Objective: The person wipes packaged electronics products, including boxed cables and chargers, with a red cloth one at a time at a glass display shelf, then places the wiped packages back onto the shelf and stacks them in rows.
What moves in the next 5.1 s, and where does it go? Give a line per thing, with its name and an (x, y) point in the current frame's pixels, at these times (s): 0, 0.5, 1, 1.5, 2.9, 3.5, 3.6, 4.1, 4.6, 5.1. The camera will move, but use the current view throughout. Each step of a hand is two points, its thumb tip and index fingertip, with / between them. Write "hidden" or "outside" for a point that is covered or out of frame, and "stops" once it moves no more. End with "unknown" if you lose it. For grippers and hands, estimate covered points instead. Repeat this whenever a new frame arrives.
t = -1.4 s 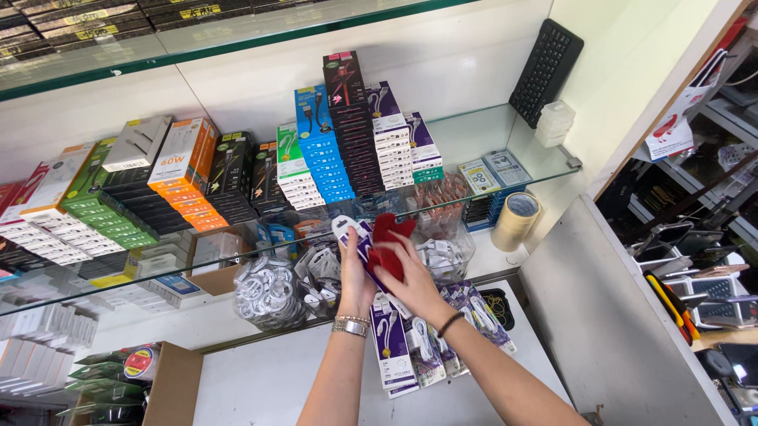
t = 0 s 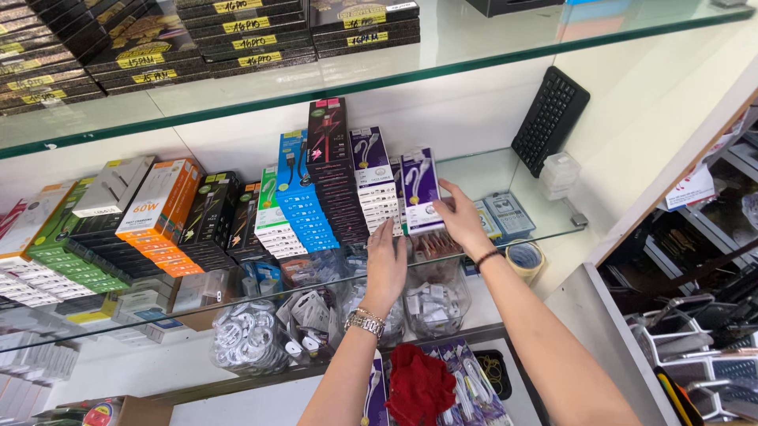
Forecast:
red cloth: (419, 385) (419, 385) (412, 384) (364, 364) (413, 343) (417, 372) (424, 380) (430, 384) (430, 384) (421, 389)
purple and white cable box: (374, 395) (374, 395) (374, 397) (360, 337) (324, 299) (351, 310) (369, 311) (438, 200) (405, 174) (410, 174)
left hand: (402, 237)/(390, 218) (389, 249)/(385, 241) (378, 376)/(352, 377) (353, 312)/(372, 312) (304, 264)/(305, 256) (322, 275)/(326, 266) (351, 272)/(352, 265) (401, 235)/(382, 202) (397, 238)/(386, 193) (384, 363)/(350, 361)
right hand: (434, 201)/(441, 178) (421, 226)/(435, 202) (408, 418)/(405, 353) (377, 382)/(376, 330) (407, 333)/(410, 303) (413, 398)/(417, 353) (419, 396)/(423, 353) (450, 224)/(459, 200) (406, 218)/(412, 183) (401, 390)/(414, 332)

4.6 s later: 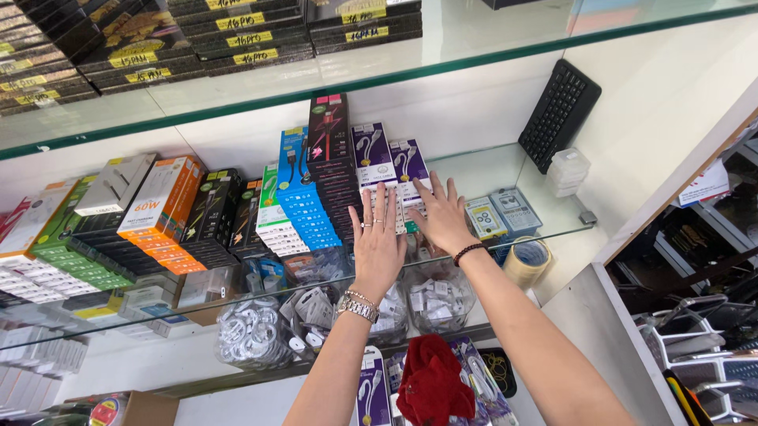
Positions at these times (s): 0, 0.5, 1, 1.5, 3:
red cloth: (434, 381) (425, 386) (399, 357) (427, 296) (371, 346)
purple and white cable box: (371, 392) (376, 401) (370, 356) (404, 356) (338, 303)
left hand: (401, 234)/(390, 189) (388, 358)/(354, 356) (375, 329)/(372, 318) (408, 309)/(415, 311) (314, 268)/(345, 261)
right hand: (410, 214)/(416, 178) (405, 386)/(418, 328) (408, 365)/(413, 323) (431, 273)/(439, 257) (379, 347)/(378, 316)

